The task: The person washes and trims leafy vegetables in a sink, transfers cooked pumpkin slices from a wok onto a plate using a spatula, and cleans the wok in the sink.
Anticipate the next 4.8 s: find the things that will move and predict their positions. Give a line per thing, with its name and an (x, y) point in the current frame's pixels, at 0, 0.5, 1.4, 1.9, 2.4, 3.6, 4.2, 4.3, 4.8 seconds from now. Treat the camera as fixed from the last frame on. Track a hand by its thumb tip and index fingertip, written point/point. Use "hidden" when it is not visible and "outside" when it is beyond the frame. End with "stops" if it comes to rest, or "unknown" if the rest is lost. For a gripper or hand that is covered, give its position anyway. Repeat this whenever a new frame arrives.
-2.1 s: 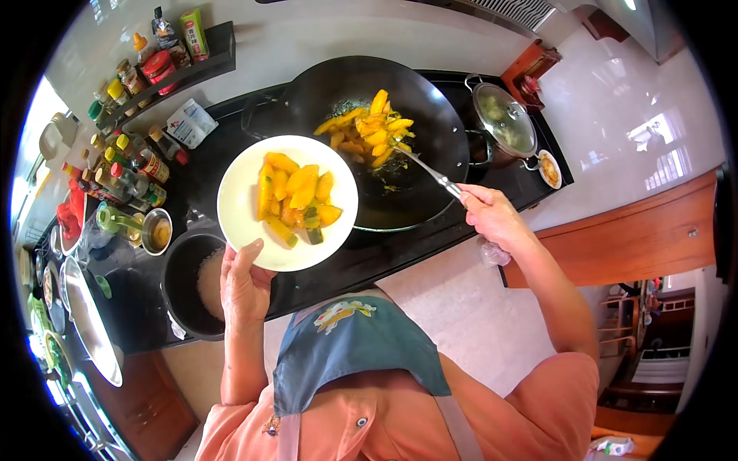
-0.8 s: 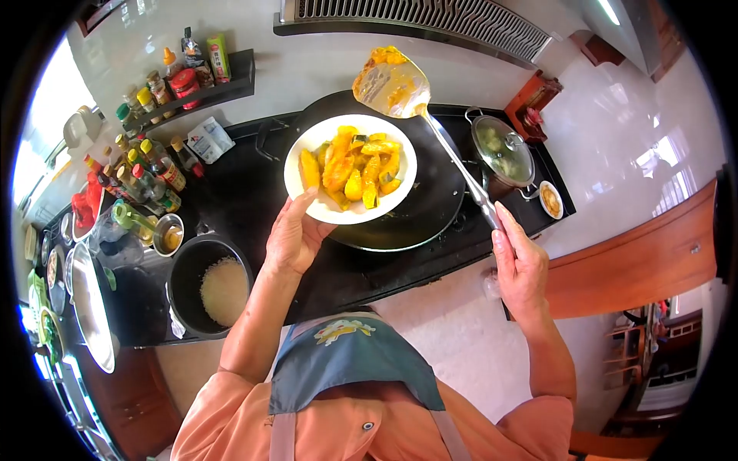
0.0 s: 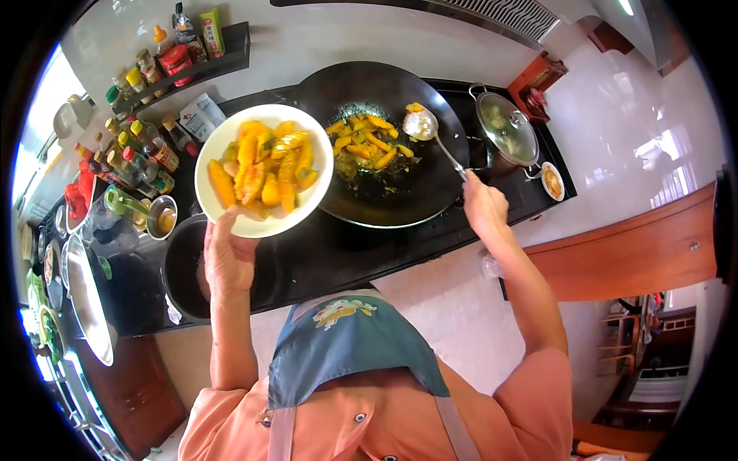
white serving plate: (264, 171) (236, 204) (295, 179) (349, 151) (330, 159) (329, 146) (327, 149) (328, 149) (319, 167)
long metal spatula: (443, 146) (451, 175) (419, 132) (438, 116) (416, 89) (436, 90) (398, 113) (393, 134) (444, 115)
cooked pumpkin slices: (263, 167) (233, 200) (293, 177) (353, 142) (329, 157) (328, 142) (327, 148) (328, 150) (318, 164)
left hand: (227, 210)/(228, 195) (204, 249)/(204, 232) (263, 209)/(263, 191) (318, 164)/(321, 151) (300, 177)/(303, 162) (292, 164)/(298, 153) (296, 165)/(298, 151) (297, 166)/(298, 152) (284, 189)/(286, 174)
right hand: (468, 186)/(469, 175) (507, 166)/(503, 169) (468, 156)/(457, 152) (544, 113)/(525, 110) (531, 55)/(523, 56) (523, 174)/(520, 152) (501, 187)/(499, 158) (496, 193)/(491, 164) (514, 180)/(504, 172)

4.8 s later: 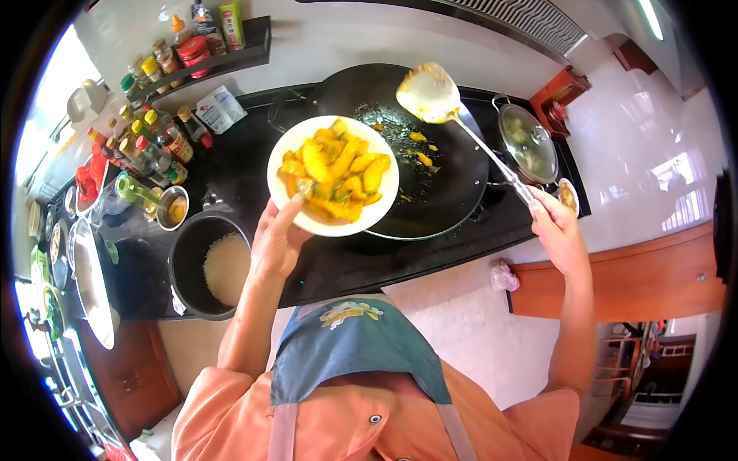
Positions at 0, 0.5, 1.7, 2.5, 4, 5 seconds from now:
white serving plate: (333, 175) (321, 224) (321, 227) (296, 229) (350, 166) (332, 214)
long metal spatula: (467, 129) (414, 149) (434, 159) (395, 145) (464, 125) (453, 163)
cooked pumpkin slices: (333, 172) (321, 221) (320, 223) (294, 225) (350, 163) (332, 212)
left hand: (296, 196)/(299, 180) (283, 249)/(288, 235) (271, 244)/(287, 235) (242, 256)/(259, 242) (294, 173)/(319, 169) (282, 228)/(300, 218)
right hand: (532, 204)/(523, 194) (453, 194)/(452, 176) (487, 175)/(492, 181) (437, 169)/(430, 169) (595, 189)/(589, 158) (504, 204)/(504, 191)

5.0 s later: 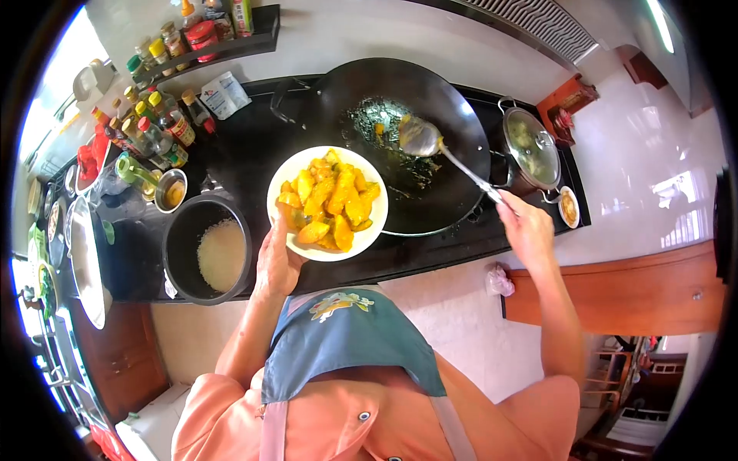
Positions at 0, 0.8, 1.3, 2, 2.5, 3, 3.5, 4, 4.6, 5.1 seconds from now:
long metal spatula: (453, 160) (407, 153) (448, 148) (431, 169) (411, 168) (369, 142) (403, 139) (405, 204) (414, 197) (433, 164)
left hand: (276, 215)/(295, 206) (274, 227)/(289, 213) (277, 226)/(288, 216) (274, 225)/(285, 213) (274, 225)/(284, 215) (277, 225)/(290, 213) (275, 223)/(294, 220) stops
right hand: (503, 205)/(504, 192) (470, 185)/(455, 166) (498, 169)/(504, 173) (488, 151)/(500, 158) (471, 168)/(473, 177) (418, 172)/(416, 181) (501, 223)/(500, 202) (482, 278)/(487, 259) (482, 268)/(487, 251) (481, 234)/(475, 222)

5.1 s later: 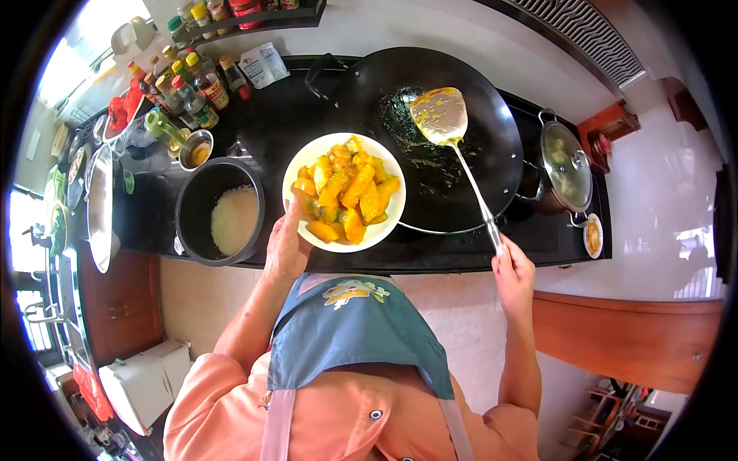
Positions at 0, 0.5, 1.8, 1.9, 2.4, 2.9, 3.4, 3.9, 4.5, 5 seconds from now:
white serving plate: (344, 192) (335, 210) (242, 109) (249, 112) (268, 116) (281, 116) (281, 116) hidden hidden hidden
long metal spatula: (464, 164) (448, 172) (440, 173) stops
large black wok: (429, 139) (429, 139) (429, 139) (429, 139) (429, 139) (429, 139) (426, 140) (319, 153) (82, 324) (64, 328)
cooked pumpkin slices: (344, 191) (335, 209) (237, 109) (245, 112) (264, 116) (275, 112) (275, 112) hidden hidden hidden
left hand: (290, 198)/(314, 196) (269, 216)/(292, 210) (96, 227)/(103, 214) (101, 247)/(108, 235) (134, 236)/(147, 227) (132, 121)/(151, 105) (331, 56)/(328, 75) (132, 118)/(140, 109) unknown
right hand: (501, 245)/(497, 231) (468, 234)/(478, 210) (272, 135)/(277, 119) (277, 135)/(282, 121) (286, 147)/(297, 136) (498, 193)/(504, 179) (541, 176)/(531, 173) (578, 125)/(557, 122) (66, 200)/(76, 205) (37, 246)/(41, 247)

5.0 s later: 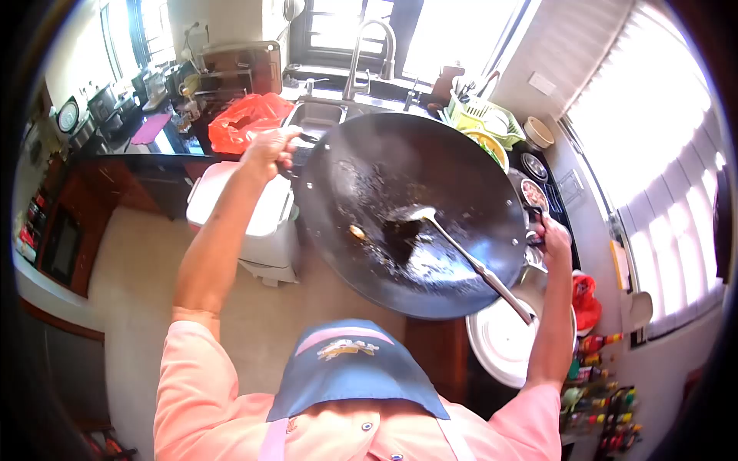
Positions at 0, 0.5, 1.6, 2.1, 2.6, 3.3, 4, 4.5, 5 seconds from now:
long metal spatula: (461, 251) (461, 251) (461, 251) (461, 251) (361, 132) (355, 126) (394, 139) (363, 125) (350, 134)
large black wok: (412, 216) (356, 138) (343, 130) (347, 122) (352, 117) stops
left hand: (297, 129)/(295, 138) (274, 108)/(275, 114) (285, 116)/(282, 119) (294, 109)/(291, 113) (302, 110)/(300, 114) (303, 118)/(295, 123) (305, 114)/(298, 120) (304, 118)/(302, 124) (305, 118)/(303, 124)
right hand: (544, 213)/(538, 218) (437, 116)/(435, 120) (369, 67)/(370, 60) (391, 93)/(391, 91) (400, 110)/(394, 106) (381, 104)/(376, 105) (404, 93)/(404, 99) (383, 95)/(379, 97) (377, 100)/(373, 105)

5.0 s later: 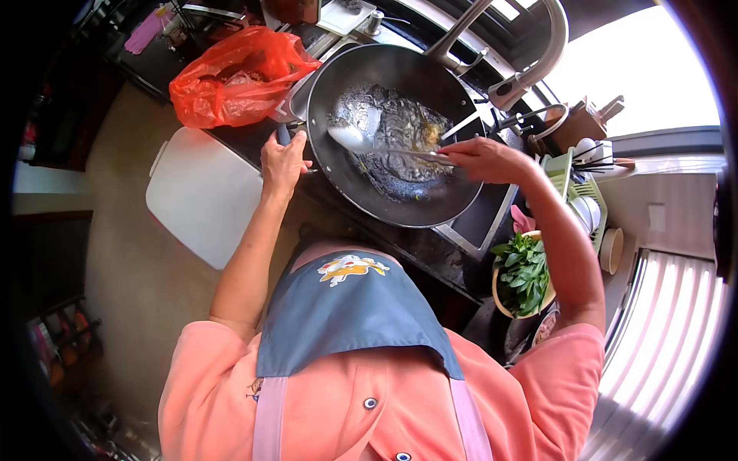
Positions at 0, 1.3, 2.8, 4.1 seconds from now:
long metal spatula: (390, 149) (400, 144) (429, 121) (416, 181)
large black wok: (395, 136) (395, 134) (399, 132) (409, 114)
left hand: (303, 131)/(300, 135) (303, 129)/(301, 133) (301, 136)/(294, 124) (340, 144)/(311, 101)
right hand: (452, 160)/(441, 155) (445, 157)/(436, 152) (473, 146)/(463, 141) (463, 215)/(456, 203)

